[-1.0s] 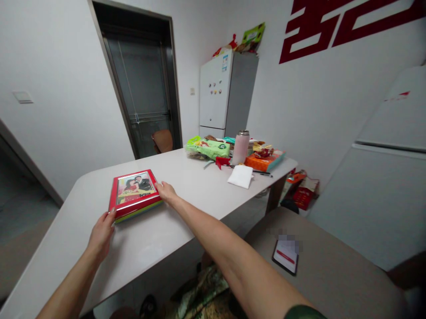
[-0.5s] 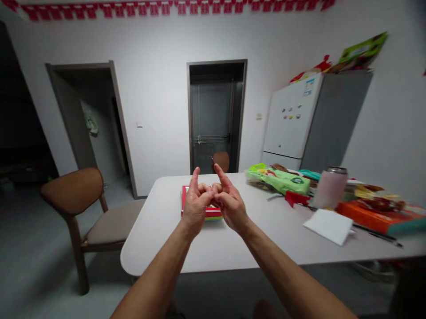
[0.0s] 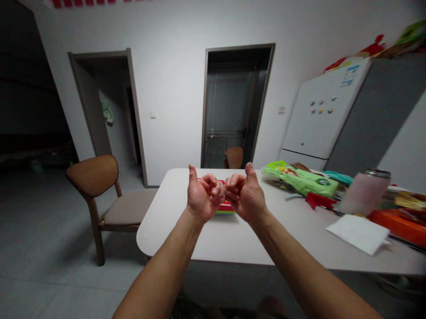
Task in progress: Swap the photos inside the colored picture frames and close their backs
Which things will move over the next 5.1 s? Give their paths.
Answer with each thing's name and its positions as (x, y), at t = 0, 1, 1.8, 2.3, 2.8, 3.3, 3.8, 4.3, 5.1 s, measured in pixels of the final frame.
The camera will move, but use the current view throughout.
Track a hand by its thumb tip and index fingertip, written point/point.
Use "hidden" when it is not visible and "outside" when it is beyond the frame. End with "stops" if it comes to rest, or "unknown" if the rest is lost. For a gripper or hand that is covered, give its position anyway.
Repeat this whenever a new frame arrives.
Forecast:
red picture frame: (224, 197) (221, 208) (226, 250) (224, 249) stops
brown frame backing board: hidden hidden (227, 245) (227, 247) (224, 249) (218, 248) (215, 248) (210, 244) (217, 243)
left hand: (191, 164)/(215, 183) (217, 211)/(217, 209) (252, 289)/(254, 274) (214, 253)/(209, 231) (203, 250)/(197, 228) (199, 249)/(198, 229) (199, 249)/(197, 229) (199, 250)/(197, 228) (204, 245)/(201, 228)
right hand: (247, 163)/(235, 186) (219, 213)/(216, 202) (247, 244)/(237, 230) (244, 244)/(235, 234) (237, 236)/(231, 233) (201, 235)/(200, 236) (213, 223)/(212, 223) (229, 265)/(218, 254) (227, 245)/(220, 231)

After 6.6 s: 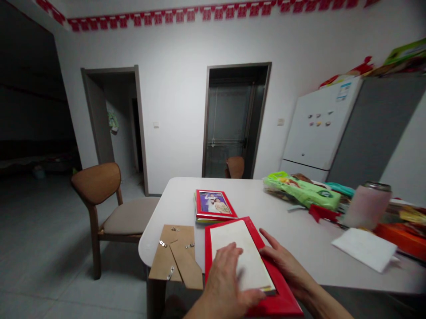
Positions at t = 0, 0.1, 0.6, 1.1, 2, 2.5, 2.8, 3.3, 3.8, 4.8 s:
brown frame backing board: (176, 254) (176, 254) (176, 254) (176, 254) (176, 254) (176, 254) (176, 254) (176, 254) (176, 254) (218, 251)
wedding photo with red dress: (238, 254) (235, 251) (204, 252) (205, 256) (203, 232) (251, 261) (245, 259) (241, 260) (236, 257) (243, 243)
left hand: (257, 295)/(241, 250) (270, 298)/(259, 253) (186, 255)/(183, 242) (184, 269)/(185, 253) (199, 242)/(201, 234) (227, 272)/(218, 247) (234, 293)/(229, 261) (250, 313)/(237, 272) (252, 316)/(236, 269) (208, 287)/(208, 265)
right hand: (256, 248)/(259, 230) (254, 243)/(257, 226) (262, 248)/(258, 240) (261, 248)/(259, 244) (217, 239)/(213, 246) (259, 244)/(257, 234) (250, 243)/(246, 232) (247, 244)/(251, 244) (239, 253)/(240, 252) (236, 282)/(225, 259)

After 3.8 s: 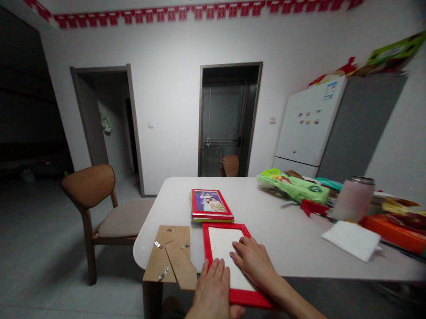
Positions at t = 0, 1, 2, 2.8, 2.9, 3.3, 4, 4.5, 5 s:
brown frame backing board: (170, 253) (208, 252) (235, 256) (240, 252) (240, 252) (233, 250) (227, 257) (227, 259) (246, 259)
wedding photo with red dress: (231, 255) (237, 241) hidden hidden hidden hidden hidden hidden hidden
left hand: (247, 313)/(231, 267) (204, 287)/(203, 265) (236, 306)/(231, 277) (237, 305)/(229, 271) (237, 305)/(229, 269) (235, 307)/(228, 268) (234, 311)/(225, 269) (230, 313)/(222, 269) (260, 302)/(259, 276)
right hand: (234, 251)/(235, 250) (231, 281)/(219, 258) (250, 255)/(244, 248) (245, 291)/(233, 287) (246, 293)/(235, 290) (228, 257)/(218, 251) (221, 239)/(217, 237) (221, 228)/(223, 230) (271, 243)/(265, 244)

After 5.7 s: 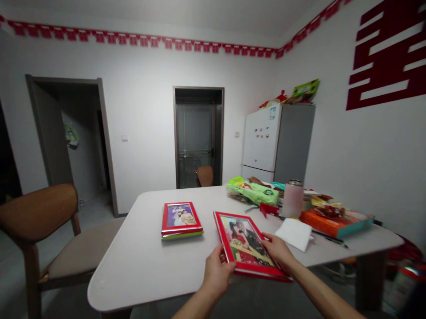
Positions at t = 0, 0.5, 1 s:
left hand: (235, 263)/(233, 244) (240, 270)/(236, 254) (178, 232)/(178, 233)
right hand: (261, 239)/(258, 233) (258, 237)/(254, 235) (186, 235)/(183, 229)

